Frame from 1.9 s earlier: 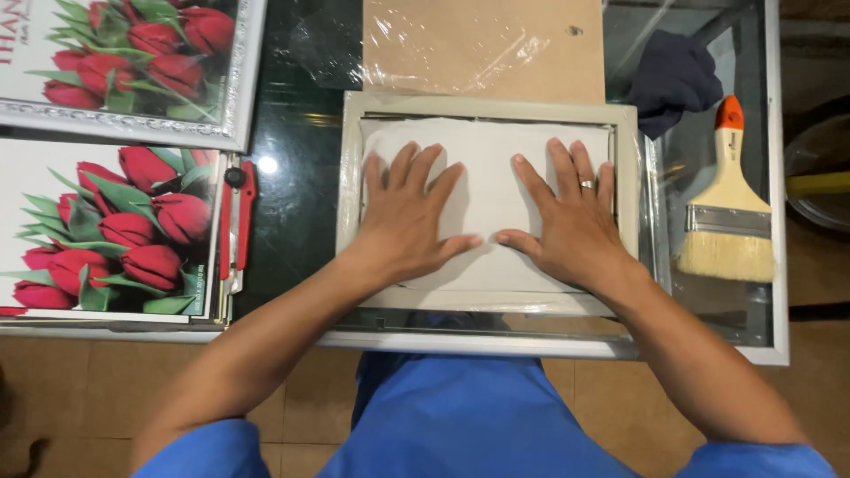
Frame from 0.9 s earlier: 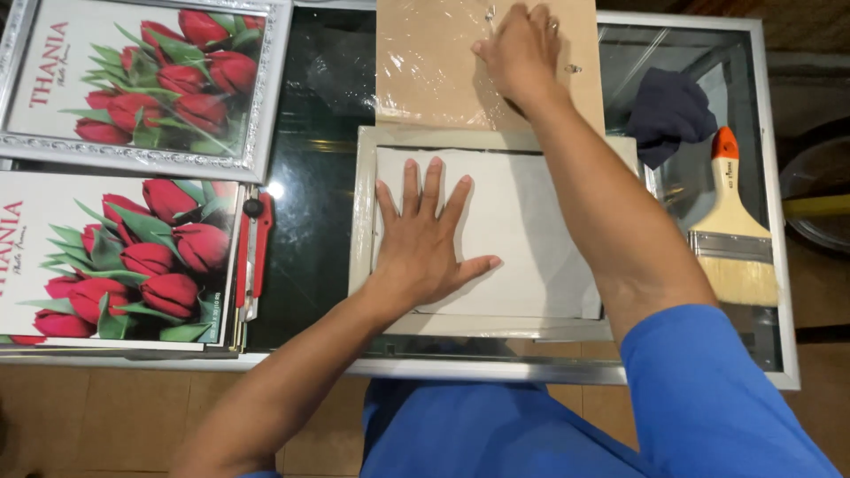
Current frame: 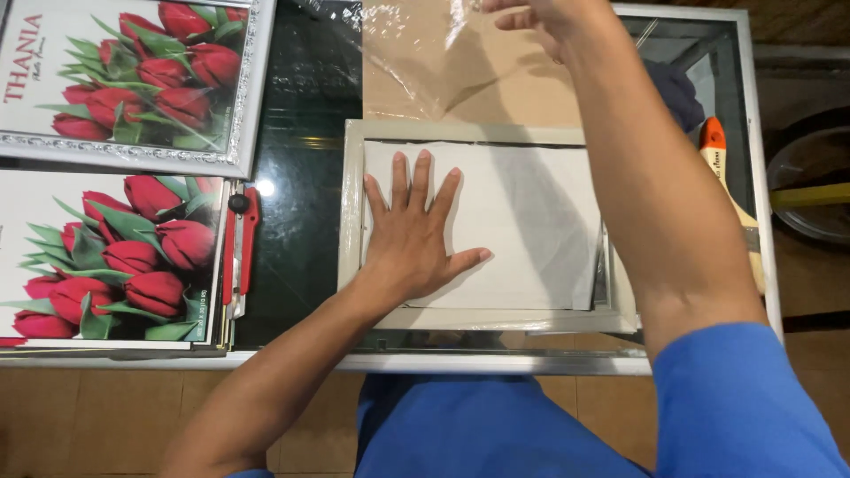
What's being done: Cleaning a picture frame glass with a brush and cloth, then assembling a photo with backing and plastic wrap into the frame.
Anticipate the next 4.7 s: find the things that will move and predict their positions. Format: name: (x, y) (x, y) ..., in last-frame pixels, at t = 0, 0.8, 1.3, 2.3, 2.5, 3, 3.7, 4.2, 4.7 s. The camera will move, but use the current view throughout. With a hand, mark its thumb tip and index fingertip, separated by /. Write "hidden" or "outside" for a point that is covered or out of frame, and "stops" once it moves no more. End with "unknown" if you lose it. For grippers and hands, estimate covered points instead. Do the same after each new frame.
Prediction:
clear plastic wrap sheet: (418, 46) (444, 191) (457, 208) (473, 200) (474, 222) (475, 226) (459, 226) stops
left hand: (485, 254)/(451, 173) (485, 253)/(451, 170) (486, 254)/(448, 170) (456, 315)/(445, 260) (479, 302)/(457, 219) (470, 332)/(480, 277) (508, 352)/(482, 256) (511, 330)/(494, 264) (511, 326)/(489, 264)
right hand: outside/(493, 1) (524, 191)/(525, 193) (525, 176)/(557, 146) (565, 255)/(569, 207) (562, 243)/(543, 198) (549, 230)/(572, 179) (502, 71)/(515, 44) (473, 52)/(491, 42) unknown

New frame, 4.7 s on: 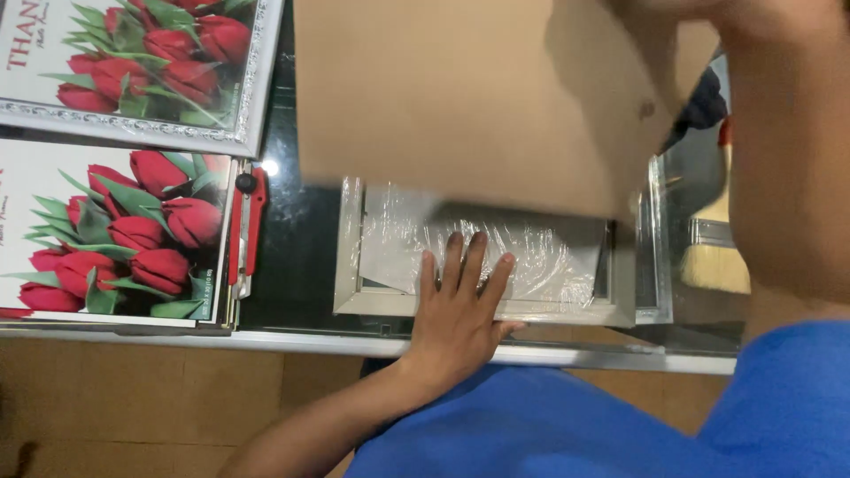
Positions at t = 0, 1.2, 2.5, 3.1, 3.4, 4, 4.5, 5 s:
left hand: (522, 322)/(503, 258) (405, 243)/(378, 195) (610, 238)/(636, 203) (616, 236)/(630, 212) (614, 236)/(627, 212) (616, 220)/(623, 159) (603, 252)/(610, 178) (479, 261)/(495, 206)

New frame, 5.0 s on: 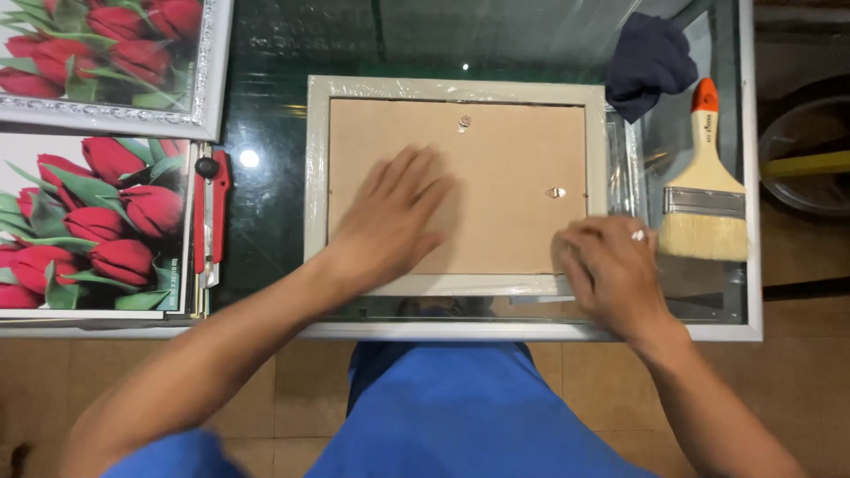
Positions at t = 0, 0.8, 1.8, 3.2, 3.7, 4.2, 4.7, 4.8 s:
silver ornate picture frame: (456, 187) (455, 187) (454, 178) (453, 175) (450, 176) (455, 183) (471, 81) (476, 62)
brown backing board: (457, 187) (455, 188) (456, 179) (455, 175) (450, 176) (455, 183) (472, 81) (478, 61)
left hand: (445, 233)/(457, 175) (371, 268)/(358, 277) (358, 110)/(360, 98) (318, 176)/(307, 182) (367, 251)/(366, 252) (361, 245)/(356, 246) (304, 99)/(268, 94) (282, 36)/(246, 19)
right hand: (561, 251)/(561, 236) (543, 276)/(542, 282) (548, 118)/(557, 114) (586, 190)/(598, 204) (535, 260)/(531, 261) (540, 255)/(547, 254) (638, 107)/(655, 82) (690, 58)/(696, 30)

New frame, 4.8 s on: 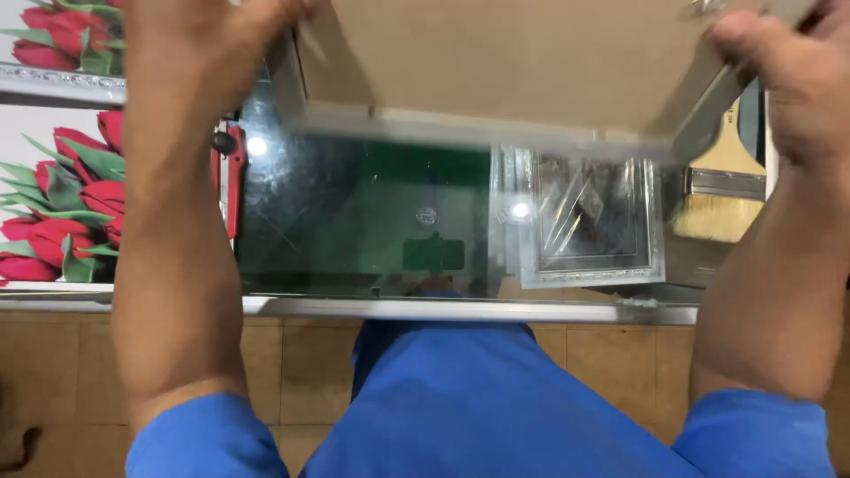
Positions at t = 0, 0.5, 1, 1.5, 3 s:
silver ornate picture frame: (505, 46) (514, 116) (491, 116) (488, 112) outside
city photo sheet with white back: hidden (508, 120) (491, 119) (487, 117) hidden
brown backing board: (505, 46) hidden hidden hidden outside
left hand: (311, 16)/outside (305, 93)/(293, 127) (298, 91)/(284, 117) (298, 95)/(285, 122) (64, 88)/(92, 87)
right hand: (725, 45)/(732, 16) (687, 101)/(730, 135) (689, 105)/(707, 122) (684, 95)/(711, 71) (591, 398)/(548, 373)

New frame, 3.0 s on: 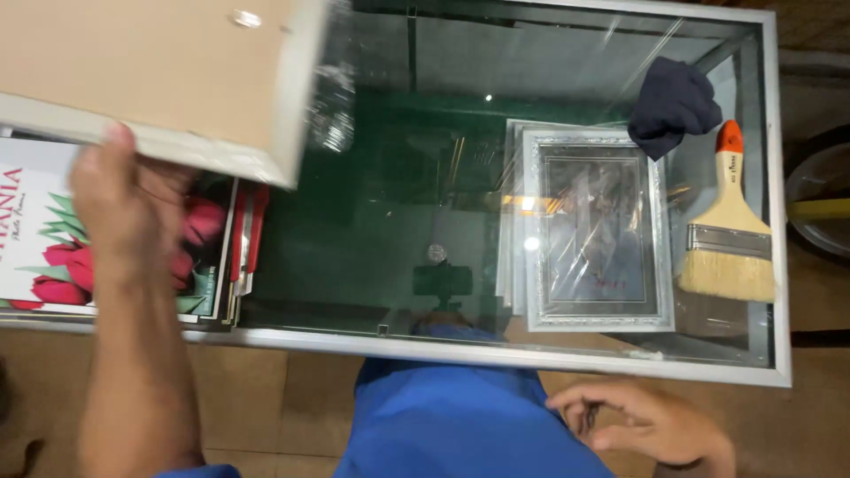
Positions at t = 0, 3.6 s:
silver ornate picture frame: (126, 53) (183, 67)
brown backing board: (126, 50) (183, 67)
silver ornate picture frame: (595, 228) (770, 250)
left hand: (117, 132)/(139, 130) (568, 97)/(565, 62)
right hand: (590, 430)/(549, 403) outside

